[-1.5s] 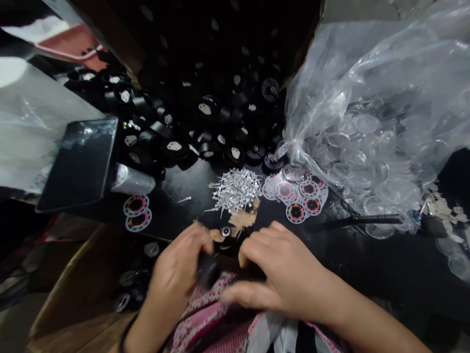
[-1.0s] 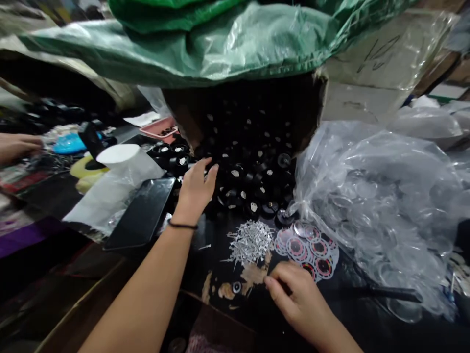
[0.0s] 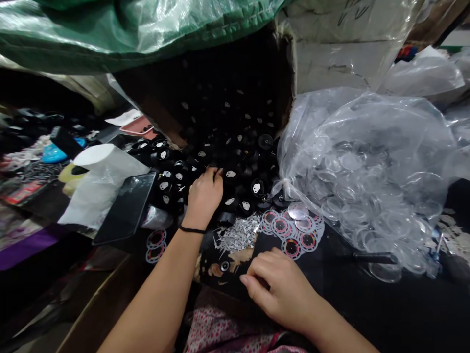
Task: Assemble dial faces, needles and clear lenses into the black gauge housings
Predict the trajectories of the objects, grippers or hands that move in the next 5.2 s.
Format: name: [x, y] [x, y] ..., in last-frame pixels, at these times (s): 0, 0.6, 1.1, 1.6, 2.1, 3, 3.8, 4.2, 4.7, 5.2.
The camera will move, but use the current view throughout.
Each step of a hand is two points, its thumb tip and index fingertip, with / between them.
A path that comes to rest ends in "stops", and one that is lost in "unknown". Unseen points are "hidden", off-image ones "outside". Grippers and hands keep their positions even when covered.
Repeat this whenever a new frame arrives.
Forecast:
black gauge housing: hidden [218, 221] [214, 221] [231, 253] [243, 258] [257, 265] [218, 258] [217, 246] [221, 252] [248, 247]
printed dial face: hidden hidden [284, 246] [295, 247] [265, 253] [256, 268] [215, 258] [215, 247] [219, 253] [246, 249]
left hand: [221, 171]/[220, 169] [219, 221]/[220, 210] [224, 222]/[222, 213] [232, 251]/[229, 241] [232, 249]/[246, 242] [263, 271]/[266, 253] [219, 254]/[221, 251] [215, 245]/[219, 241] [217, 248]/[223, 239] [248, 251]/[248, 237]
right hand: [244, 276]/[252, 289] [244, 273]/[255, 288] [264, 266]/[271, 283] [295, 249]/[294, 237] [271, 256]/[269, 241] [265, 263]/[273, 259] [252, 240]/[251, 239] [251, 237]/[253, 237] [251, 248]/[252, 256] [255, 253]/[254, 261]

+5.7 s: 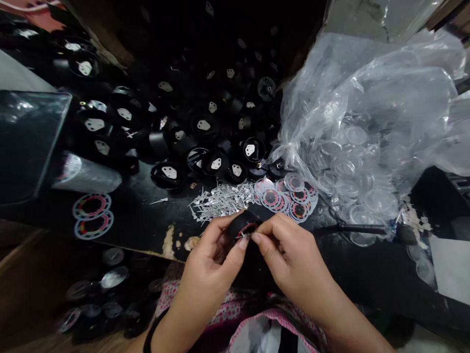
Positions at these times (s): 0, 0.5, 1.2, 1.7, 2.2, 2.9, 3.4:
black gauge housing: [242, 227] [232, 225] [270, 236] [262, 245] [269, 236] [268, 229] [264, 222]
printed dial face: [245, 231] [232, 226] [269, 234] [269, 235] [269, 236] [269, 229] [265, 223]
white gauge needle: [248, 234] [232, 227] hidden hidden [268, 237] [266, 229] [265, 223]
black rod tool: [358, 228] [361, 226] hidden hidden [330, 220] [338, 226] [338, 226]
left hand: [246, 234]/[246, 223] [239, 229]/[237, 217] [269, 235]/[271, 228] [272, 237]/[274, 228] [262, 229]/[269, 227] [267, 230]/[264, 217] [262, 215]/[258, 203]
right hand: [257, 233]/[258, 248] [308, 237]/[310, 255] [289, 236]/[282, 259] [285, 242]/[278, 263] [370, 220]/[353, 218] [278, 230]/[275, 235] [400, 242]/[396, 230]

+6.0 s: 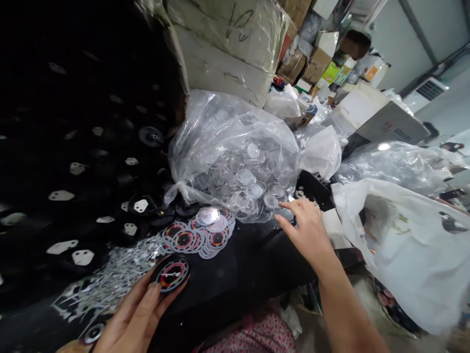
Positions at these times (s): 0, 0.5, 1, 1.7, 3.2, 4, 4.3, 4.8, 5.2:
black gauge housing: hidden [169, 275] [164, 281] [171, 296] hidden hidden hidden hidden hidden
black gauge housing: [81, 259] [81, 259] [81, 259] [81, 259] [81, 259] [80, 304] [124, 321] [123, 307] [135, 309]
printed dial face: hidden [170, 276] [165, 281] [171, 296] hidden hidden hidden hidden hidden
printed dial face: hidden hidden hidden hidden [213, 245] [213, 245] [214, 246] [187, 272] [159, 299]
clear round lens: hidden hidden [241, 192] [168, 297] hidden hidden hidden hidden hidden
black rod tool: [282, 226] [286, 225] [286, 225] [286, 225] [284, 227] [274, 226] [269, 229] stops
right hand: [278, 218]/[280, 208] [224, 179]/[244, 165] [230, 196]/[236, 181] [186, 289]/[169, 278] [268, 229]/[271, 226] [272, 229]/[278, 216] [214, 256]/[212, 234] [192, 263]/[191, 260] [166, 285]/[171, 283]

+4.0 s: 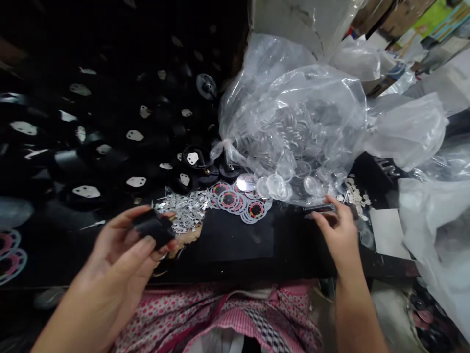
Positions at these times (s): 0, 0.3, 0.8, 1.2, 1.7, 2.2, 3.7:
black gauge housing: [154, 228] [193, 252] [204, 234] [216, 238] [201, 257] [168, 240] [199, 231]
printed dial face: [255, 210] [255, 211] [233, 228] [210, 244] [194, 266] [156, 246] [189, 239]
left hand: [149, 228]/[143, 205] [206, 251]/[195, 232] [187, 228]/[203, 221] [202, 244]/[209, 223] [198, 258]/[201, 240] [159, 245]/[162, 229] [193, 243]/[193, 226]
right hand: [318, 210]/[325, 199] [254, 220]/[253, 199] [237, 220]/[236, 218] [215, 233]/[220, 233] [204, 247]/[201, 243] [200, 211]/[203, 209] [199, 240]/[202, 251]

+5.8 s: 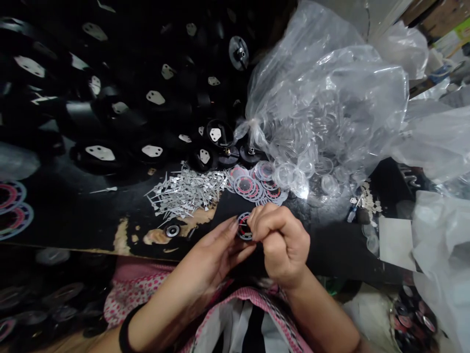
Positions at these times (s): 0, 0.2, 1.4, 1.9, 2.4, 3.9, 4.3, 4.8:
black gauge housing: [246, 227] [244, 228] [236, 221] [234, 226] [238, 231] hidden hidden hidden
black gauge housing: [98, 156] [98, 156] [98, 156] [98, 156] [98, 156] [98, 156] [167, 215] [199, 229]
printed dial face: [246, 227] [244, 225] [237, 222] [234, 226] [238, 231] hidden hidden hidden
white gauge needle: [245, 227] [243, 226] [237, 224] [236, 227] [235, 231] hidden hidden hidden
left hand: [247, 222]/[250, 219] [250, 223]/[252, 219] [231, 222]/[233, 208] [232, 222]/[236, 222] [244, 225]/[238, 218] [121, 213]/[102, 173] [167, 223]/[146, 181] [201, 231]/[203, 214]
right hand: [260, 229]/[253, 245] [264, 232]/[253, 253] [241, 227]/[240, 226] [240, 221]/[236, 227] [280, 181]/[289, 162] [190, 240]/[193, 250] [187, 241]/[196, 222] [241, 190]/[247, 176]

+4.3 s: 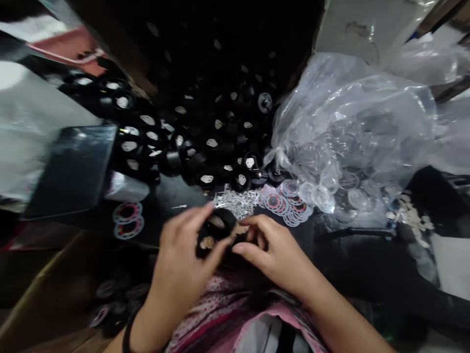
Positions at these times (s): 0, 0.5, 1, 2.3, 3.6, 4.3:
black gauge housing: [219, 225] [241, 237] [239, 230] [261, 236] [261, 234] [265, 238]
printed dial face: hidden [276, 205] [263, 226] [263, 238] [263, 237] [267, 240]
left hand: [219, 231]/[208, 200] [243, 238]/[242, 225] [222, 219]/[237, 211] [255, 236]/[256, 221] [255, 234]/[258, 223] [258, 238]/[261, 225]
right hand: [234, 245]/[239, 231] [271, 205]/[274, 193] [266, 225]/[266, 217] [266, 229]/[270, 229] [266, 227]/[272, 227] [271, 231]/[274, 232]

